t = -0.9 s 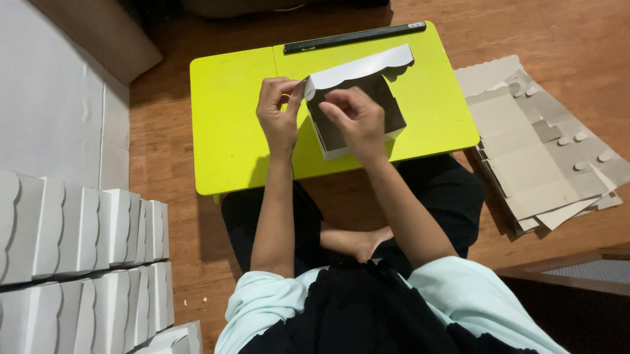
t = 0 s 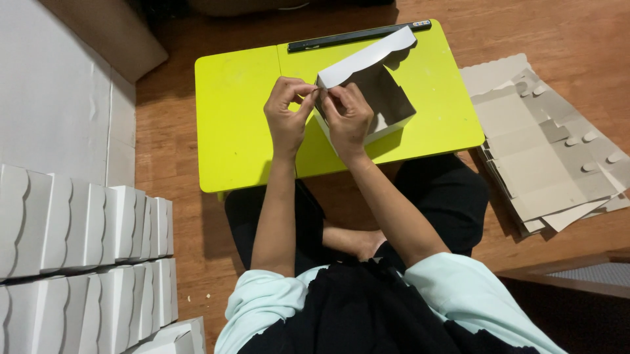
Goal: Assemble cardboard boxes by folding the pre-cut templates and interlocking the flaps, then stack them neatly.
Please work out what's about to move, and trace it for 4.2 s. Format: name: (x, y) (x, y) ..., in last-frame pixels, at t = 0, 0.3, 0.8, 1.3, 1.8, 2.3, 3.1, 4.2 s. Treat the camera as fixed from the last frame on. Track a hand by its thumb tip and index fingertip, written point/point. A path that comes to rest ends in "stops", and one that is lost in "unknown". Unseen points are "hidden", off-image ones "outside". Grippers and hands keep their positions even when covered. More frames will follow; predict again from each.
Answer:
white cardboard box with scalloped lid: (370, 90) (368, 89) (367, 93) (348, 98) (345, 102) (338, 101) (334, 108) (335, 94)
left hand: (319, 90)/(317, 87) (321, 91)/(319, 88) (317, 97)/(318, 89) (297, 79)/(297, 72) (289, 62)/(290, 56) (281, 61)/(286, 67) (290, 97)/(292, 82) (304, 95)/(294, 106)
right hand: (321, 92)/(321, 92) (320, 96)/(318, 91) (327, 95)/(326, 88) (376, 83)/(371, 77) (372, 70)/(371, 51) (372, 77)/(371, 63) (381, 92)/(383, 70) (368, 85)/(370, 85)

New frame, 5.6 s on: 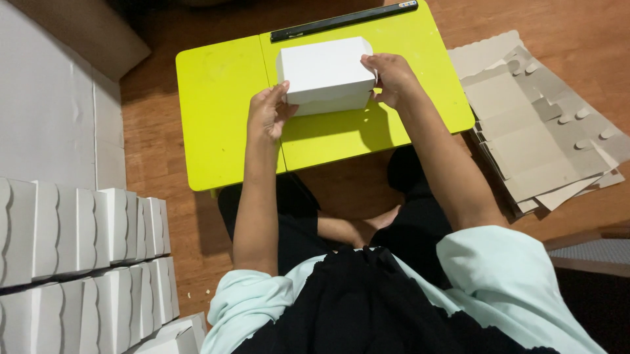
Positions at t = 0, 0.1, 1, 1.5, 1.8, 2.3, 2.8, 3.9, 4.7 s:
white cardboard box with scalloped lid: (326, 76) (326, 74) (327, 62) (324, 62) (327, 68) (327, 68) (324, 68) (325, 65) (287, 62)
left hand: (289, 84)/(287, 89) (289, 83)/(286, 87) (290, 80)/(287, 86) (290, 51)/(257, 31) (301, 65)/(281, 41) (293, 69)/(279, 43) (295, 74)/(278, 46) (297, 67)/(278, 46) (251, 70)/(231, 55)
right hand: (363, 57)/(364, 62) (363, 55)/(364, 63) (365, 62)/(373, 57) (360, 45)/(375, 26) (351, 56)/(368, 35) (369, 54)/(369, 38) (350, 68)/(347, 59) (366, 58)/(364, 48) (386, 66)/(362, 74)

